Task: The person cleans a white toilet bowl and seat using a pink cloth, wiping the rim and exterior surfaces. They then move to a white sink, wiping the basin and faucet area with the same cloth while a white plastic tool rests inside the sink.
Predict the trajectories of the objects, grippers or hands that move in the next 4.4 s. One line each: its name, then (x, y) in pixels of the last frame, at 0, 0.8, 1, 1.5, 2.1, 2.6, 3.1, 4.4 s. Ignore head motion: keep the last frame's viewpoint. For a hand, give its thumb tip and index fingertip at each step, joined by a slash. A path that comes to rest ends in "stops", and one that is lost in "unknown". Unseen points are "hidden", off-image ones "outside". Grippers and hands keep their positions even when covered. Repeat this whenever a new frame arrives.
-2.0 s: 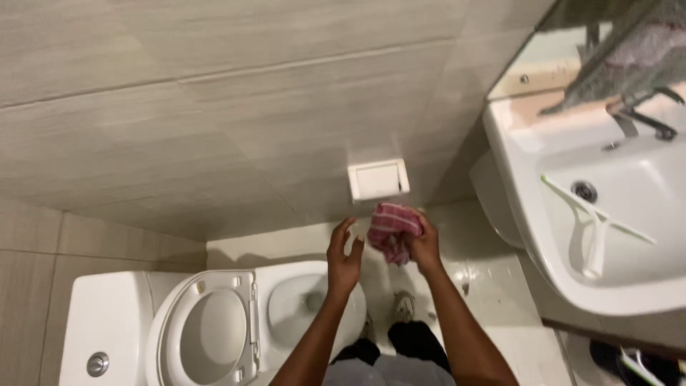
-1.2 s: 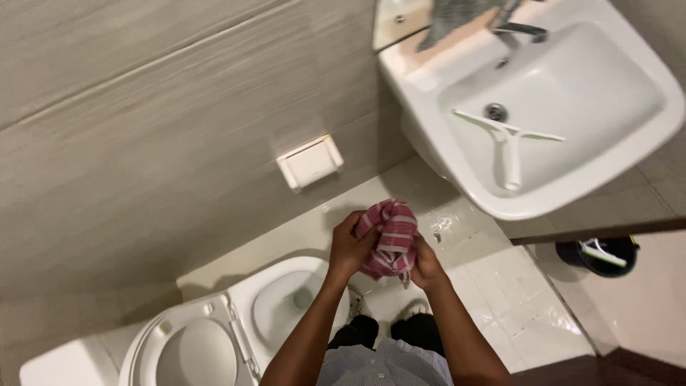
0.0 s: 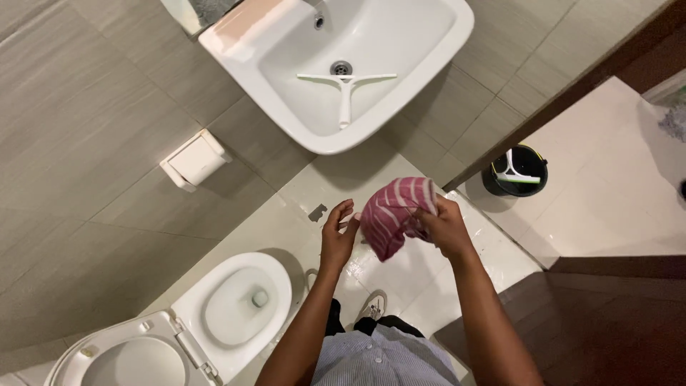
pink striped cloth: (394, 214) (392, 213) (399, 212) (397, 219) (364, 240) (390, 224) (368, 243) (372, 229)
left hand: (358, 215)/(350, 200) (359, 192)/(366, 192) (359, 201)/(361, 199) (368, 195)/(369, 195) (391, 237)/(389, 226) (382, 226)/(391, 214) (379, 230)/(386, 208) (367, 206)/(379, 212)
right hand: (416, 211)/(409, 204) (410, 219)/(401, 215) (414, 213)/(405, 212) (443, 236)/(429, 232) (367, 244)/(396, 202) (394, 235)/(404, 222) (388, 233)/(392, 226) (382, 232)/(404, 208)

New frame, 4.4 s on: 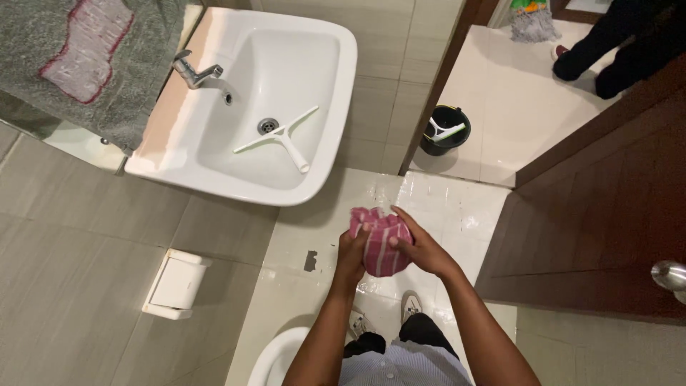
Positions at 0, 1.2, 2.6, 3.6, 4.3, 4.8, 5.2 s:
pink striped cloth: (382, 241) (439, 154) outside outside outside outside outside
left hand: (366, 224)/(377, 224) (436, 159)/(421, 135) outside outside (396, 6)/outside outside (397, 1)/outside
right hand: (393, 238)/(396, 207) (451, 168)/(454, 131) outside outside outside outside (427, 9)/outside

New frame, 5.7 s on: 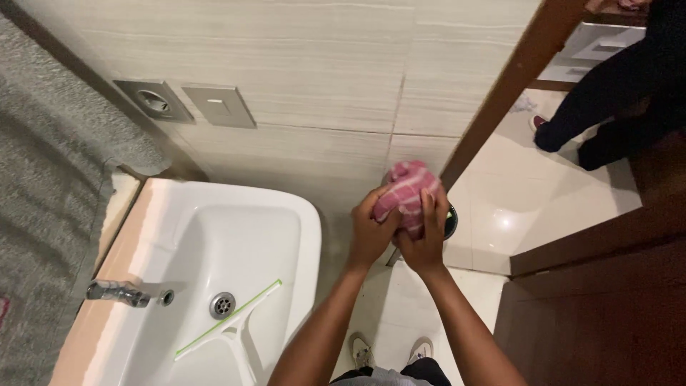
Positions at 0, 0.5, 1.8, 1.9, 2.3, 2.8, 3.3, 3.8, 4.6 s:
pink striped cloth: (408, 195) (395, 161) (423, 161) (422, 158) (405, 156) (379, 195) (307, 207) (303, 215) (274, 314)
left hand: (398, 209)/(393, 187) (377, 178)/(365, 158) (404, 131)/(395, 142) (399, 132)/(393, 142) (355, 156)/(355, 157) (360, 210)/(358, 206) (297, 248)/(296, 246) (256, 334)/(249, 331) outside
right hand: (405, 225)/(423, 190) (382, 177)/(375, 162) (415, 180)/(409, 155) (418, 182)/(409, 153) (409, 169)/(388, 156) (390, 206)/(373, 185) (302, 244)/(290, 228) (297, 253)/(289, 229) (260, 324)/(245, 303)

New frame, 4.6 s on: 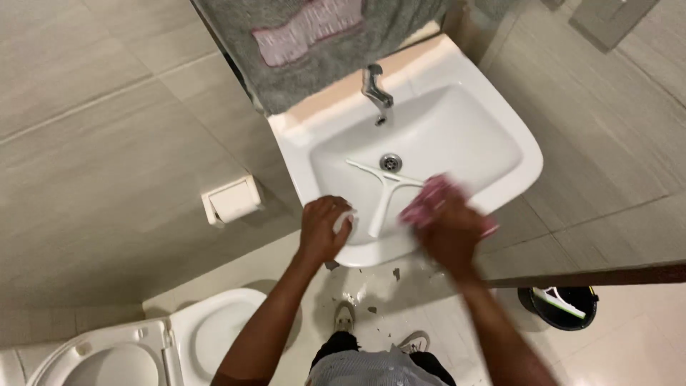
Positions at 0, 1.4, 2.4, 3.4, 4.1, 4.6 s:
pink striped cloth: (437, 204) (444, 201) (445, 197) (442, 222) (459, 204) (447, 199)
white squeegee with green blade: (389, 182) (389, 182) (388, 174) (381, 165) (375, 167) (372, 162)
left hand: (348, 220)/(349, 210) (356, 229)/(364, 222) (360, 199)/(376, 173) (339, 196)/(353, 177) (340, 196)/(349, 175) (337, 195)/(345, 174)
right hand: (422, 199)/(429, 177) (431, 213)/(443, 189) (429, 215)/(440, 195) (431, 235)/(443, 224) (437, 225)/(451, 203) (424, 214)/(439, 198)

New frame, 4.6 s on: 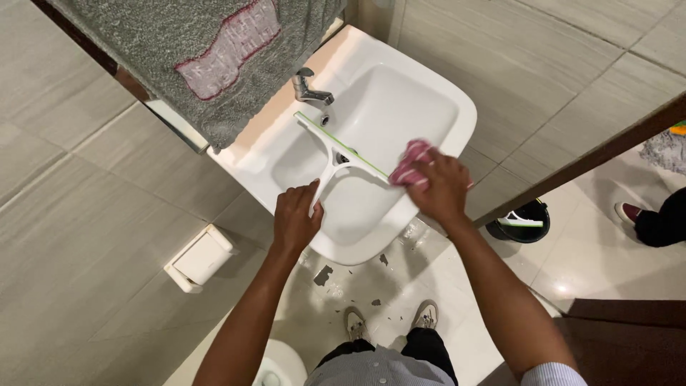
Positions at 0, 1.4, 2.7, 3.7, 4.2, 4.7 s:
pink striped cloth: (416, 166) (438, 136) (360, 211) (375, 206) (419, 150) (362, 193)
white squeegee with green blade: (337, 159) (338, 164) (320, 156) (329, 142) stops
left hand: (315, 203)/(316, 180) (324, 208)/(322, 194) (316, 206)/(307, 194) (351, 211)/(340, 190) (375, 211)/(365, 197) (368, 208)/(360, 194)
right hand: (401, 188)/(408, 169) (429, 151)/(428, 130) (395, 172)/(381, 159) (396, 217)/(381, 204) (424, 180)/(410, 152) (382, 202)/(372, 203)

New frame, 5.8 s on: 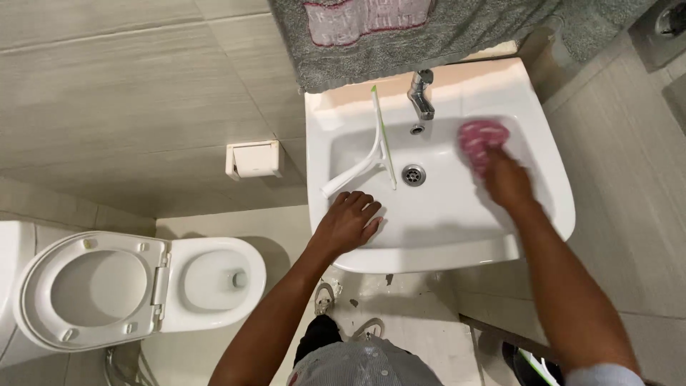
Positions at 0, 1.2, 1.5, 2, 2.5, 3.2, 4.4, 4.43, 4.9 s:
pink striped cloth: (482, 144) (487, 194) (393, 234) (436, 207) (496, 95) (429, 167) (382, 184) (373, 178) (362, 206)
white squeegee with green blade: (378, 151) (378, 151) (378, 151) (378, 151) (363, 151) (356, 157) (283, 161) (285, 158) (273, 155)
left hand: (377, 221)/(377, 206) (378, 223)/(380, 209) (373, 220)/(377, 206) (375, 214)/(378, 199) (372, 208)/(368, 185) (370, 204)/(367, 188) (289, 187)/(303, 173) (290, 185)/(304, 172) (290, 177)/(303, 165)
right hand: (488, 181)/(477, 164) (504, 217)/(494, 202) (419, 241)/(397, 226) (452, 220)/(439, 202) (474, 144)/(479, 103) (426, 192)/(426, 152) (365, 200)/(369, 175) (364, 203)/(368, 178) (363, 243)/(362, 221)

